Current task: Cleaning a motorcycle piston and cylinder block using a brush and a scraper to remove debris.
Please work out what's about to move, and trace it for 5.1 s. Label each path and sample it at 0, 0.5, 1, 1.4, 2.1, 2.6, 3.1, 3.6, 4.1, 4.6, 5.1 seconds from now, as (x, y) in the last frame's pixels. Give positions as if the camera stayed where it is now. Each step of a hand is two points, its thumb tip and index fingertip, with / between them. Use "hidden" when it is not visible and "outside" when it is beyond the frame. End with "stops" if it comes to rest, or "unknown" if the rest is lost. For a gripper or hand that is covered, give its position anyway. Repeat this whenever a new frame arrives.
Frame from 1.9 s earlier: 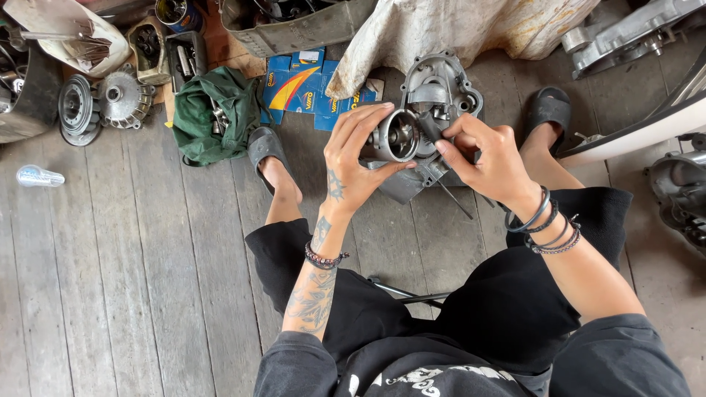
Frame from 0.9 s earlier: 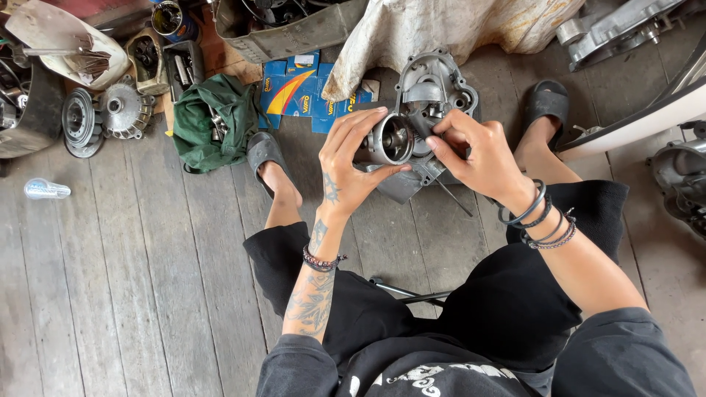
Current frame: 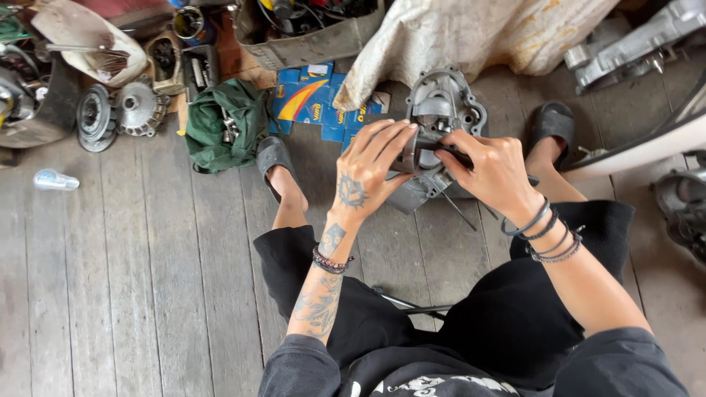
silver metal piston: (404, 150) (405, 152) (408, 153) (408, 151) (406, 147) (394, 137) (410, 142) (406, 139) (401, 144) (413, 147) (420, 149)
long dark gray brush: (463, 159) (462, 161) (467, 156) (457, 170) (473, 147) (481, 140) (536, 88) (527, 119) (533, 132) (491, 164) (496, 160)
left hand: (422, 163)/(416, 125) (418, 162)/(416, 127) (418, 162)/(418, 129) (417, 157)/(420, 126) (427, 161)/(408, 121) (411, 149)/(390, 111) (423, 149)/(419, 128) (422, 149)/(417, 127) (416, 159)/(396, 115) (420, 154)/(412, 116) (423, 162)/(414, 118)
right hand: (446, 151)/(449, 146) (444, 161)/(447, 152) (448, 153)/(456, 148) (446, 164)/(449, 164) (458, 138)/(461, 129) (486, 129)/(467, 107) (520, 103)/(492, 99) (509, 105)/(499, 102) (500, 124)/(504, 124) (449, 152)/(450, 152) (448, 150)/(451, 150)

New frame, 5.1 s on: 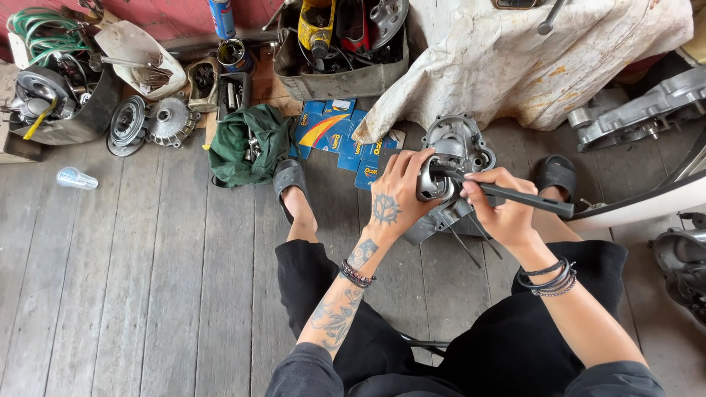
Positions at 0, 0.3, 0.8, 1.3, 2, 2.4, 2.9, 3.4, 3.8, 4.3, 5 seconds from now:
long dark gray brush: (504, 192) (501, 191) (509, 184) (494, 206) (494, 205) (507, 198) (494, 204) (506, 198) (511, 196) (502, 197) (504, 190)
right hand: (461, 180)/(464, 180) (458, 180)/(461, 180) (472, 175)/(471, 175) (454, 190)/(453, 190) (456, 190)/(453, 189) (469, 187)/(469, 184) (455, 193)/(455, 192) (468, 190)/(466, 187) (470, 189)/(470, 185) (459, 188)/(460, 185) (460, 185)/(460, 182)

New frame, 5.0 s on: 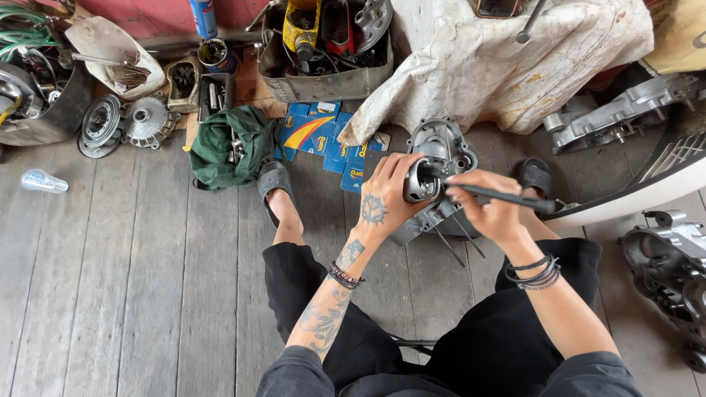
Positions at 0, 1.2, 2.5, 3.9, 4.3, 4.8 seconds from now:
silver metal piston: (421, 181) (412, 177) (418, 179) (422, 185) (419, 188) (420, 196)
long dark gray brush: (489, 193) (498, 176) (477, 175) (501, 197) (498, 196) (500, 183)
left hand: (427, 195)/(422, 156) (413, 179)/(419, 148) (424, 182)/(412, 149) (439, 200)/(426, 157) (431, 208)/(430, 164) (431, 212)/(434, 172)
right hand: (446, 188)/(447, 185) (473, 172)/(463, 180) (487, 165)/(469, 172) (458, 190)/(456, 185) (456, 193)/(451, 187) (461, 185)/(453, 186)

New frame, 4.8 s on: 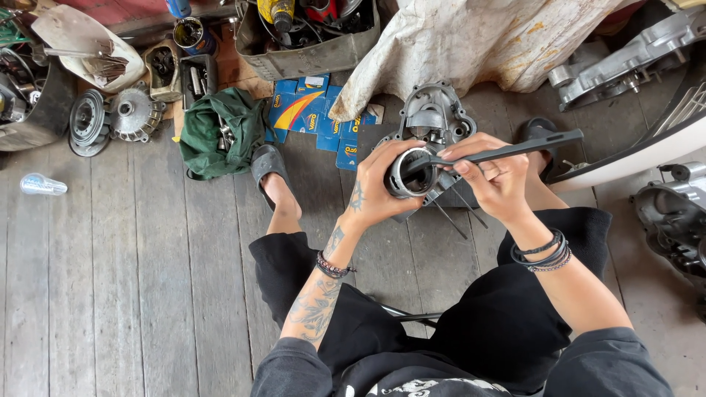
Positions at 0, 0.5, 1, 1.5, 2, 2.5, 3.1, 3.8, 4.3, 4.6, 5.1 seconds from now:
long dark gray brush: (496, 153) (495, 162) (485, 173) (489, 175) (487, 181) (491, 178) (491, 179) (505, 176) (499, 168) (498, 166) (493, 173)
right hand: (455, 159)/(447, 160) (454, 165)/(446, 165) (441, 176)/(435, 172) (448, 175)/(440, 171) (445, 181)/(437, 177) (447, 181)/(437, 177) (448, 178)/(441, 176) (463, 176)/(454, 170) (459, 173)/(447, 171) (457, 171)/(447, 169) (450, 178)/(442, 178)

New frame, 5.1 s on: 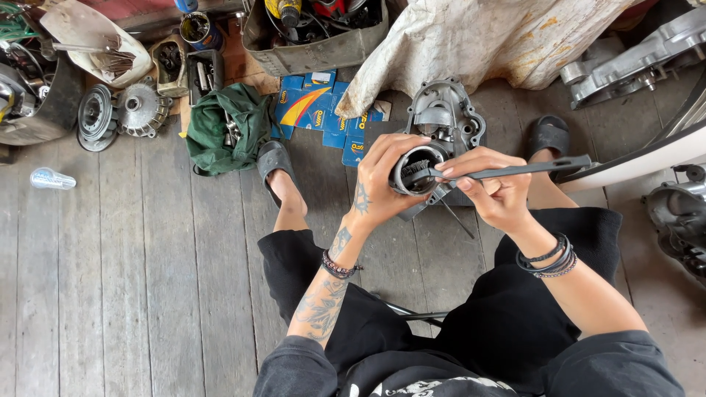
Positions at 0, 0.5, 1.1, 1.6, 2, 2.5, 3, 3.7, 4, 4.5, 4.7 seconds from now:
long dark gray brush: (501, 172) (513, 155) (520, 169) (512, 167) (511, 170) (517, 174) (515, 175) (520, 174) (518, 174) (511, 174) (506, 176)
right hand: (457, 177)/(448, 176) (479, 161)/(464, 163) (471, 166)/(472, 172) (460, 169)/(461, 176) (459, 174)/(459, 178) (466, 167)/(466, 167) (464, 170)/(463, 174) (471, 167)/(470, 171) (467, 166)/(467, 172) (460, 170)/(459, 175) (452, 176)/(452, 179)

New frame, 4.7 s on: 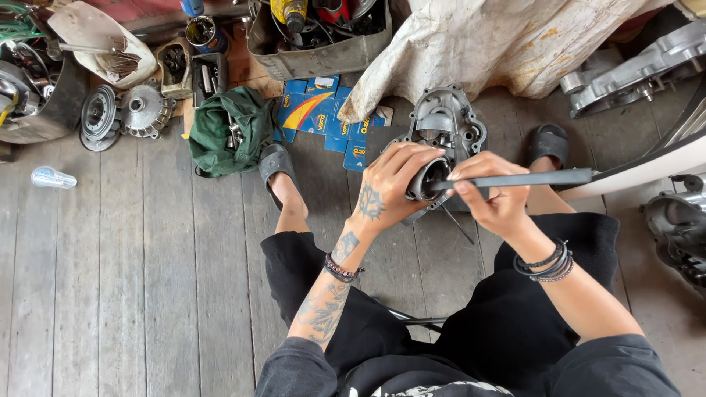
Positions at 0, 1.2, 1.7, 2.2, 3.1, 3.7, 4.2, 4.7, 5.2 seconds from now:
silver metal piston: (427, 178) (430, 181) (430, 181) (433, 183) (429, 180) (432, 175) (429, 179) (416, 174) (414, 169)
long dark gray brush: (507, 180) (514, 173) (510, 179) (507, 164) (503, 172) (518, 167) (513, 164) (537, 178) (505, 199)
left hand: (436, 178)/(443, 151) (441, 182)/(445, 154) (439, 181)/(445, 153) (442, 187)/(449, 156) (437, 181)/(444, 152) (429, 196)/(442, 149) (435, 185)/(440, 150) (430, 172)/(430, 145) (430, 174)/(419, 142)
right hand: (454, 180)/(454, 182) (458, 171)/(459, 176) (455, 171)/(457, 174) (454, 165)/(453, 169) (450, 172)/(450, 176) (464, 166)/(467, 164) (461, 168)/(464, 165) (498, 174)/(488, 168) (463, 193)/(463, 181)

